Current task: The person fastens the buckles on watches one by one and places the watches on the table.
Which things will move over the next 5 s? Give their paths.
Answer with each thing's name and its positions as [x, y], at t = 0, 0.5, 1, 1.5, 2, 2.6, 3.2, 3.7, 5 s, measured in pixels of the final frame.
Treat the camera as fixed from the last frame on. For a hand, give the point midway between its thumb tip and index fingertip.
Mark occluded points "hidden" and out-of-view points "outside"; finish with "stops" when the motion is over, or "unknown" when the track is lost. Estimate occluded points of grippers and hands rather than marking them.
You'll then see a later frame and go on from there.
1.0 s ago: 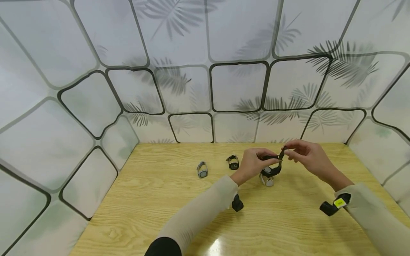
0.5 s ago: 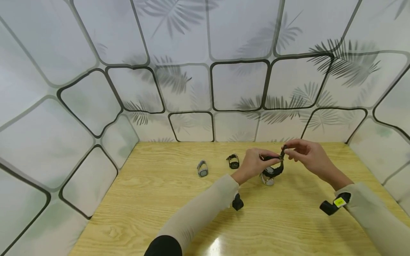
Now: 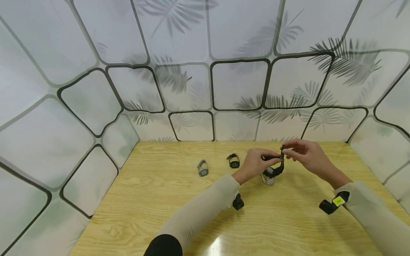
large black watch: [274, 167] [273, 167] [271, 167] [271, 166] [269, 166] [268, 166] [267, 166] [267, 168] [266, 170]
left hand: [280, 158] [280, 158] [273, 158] [268, 161] [268, 159] [267, 159] [266, 159] [265, 162] [262, 162]
right hand: [283, 149] [282, 149] [280, 150] [280, 150] [277, 151] [271, 157] [272, 160] [273, 162] [269, 162]

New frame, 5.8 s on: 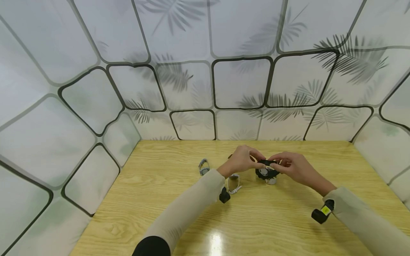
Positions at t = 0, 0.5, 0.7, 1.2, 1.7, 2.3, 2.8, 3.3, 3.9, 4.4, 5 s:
large black watch: [267, 170] [265, 170] [266, 170] [267, 168] [269, 167] [268, 168] [269, 167] [273, 162] [274, 159] [279, 156] [279, 151]
left hand: [265, 164] [264, 161] [267, 161] [268, 158] [265, 158] [263, 158] [265, 157] [266, 160] [267, 157] [271, 154] [271, 149]
right hand: [269, 163] [272, 165] [271, 163] [272, 160] [274, 158] [277, 160] [277, 157] [279, 153] [282, 149] [284, 153] [284, 148]

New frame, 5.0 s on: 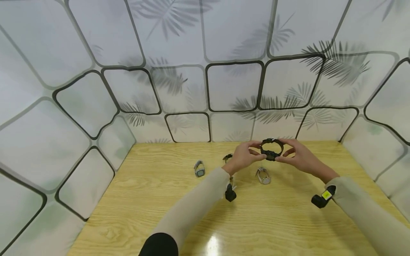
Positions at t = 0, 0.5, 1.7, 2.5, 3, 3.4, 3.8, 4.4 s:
large black watch: [272, 151] [270, 151] [263, 157] stops
left hand: [264, 149] [263, 150] [257, 155] unknown
right hand: [277, 148] [274, 148] [267, 154] [267, 154] [267, 155] [268, 154] [270, 151] [271, 149]

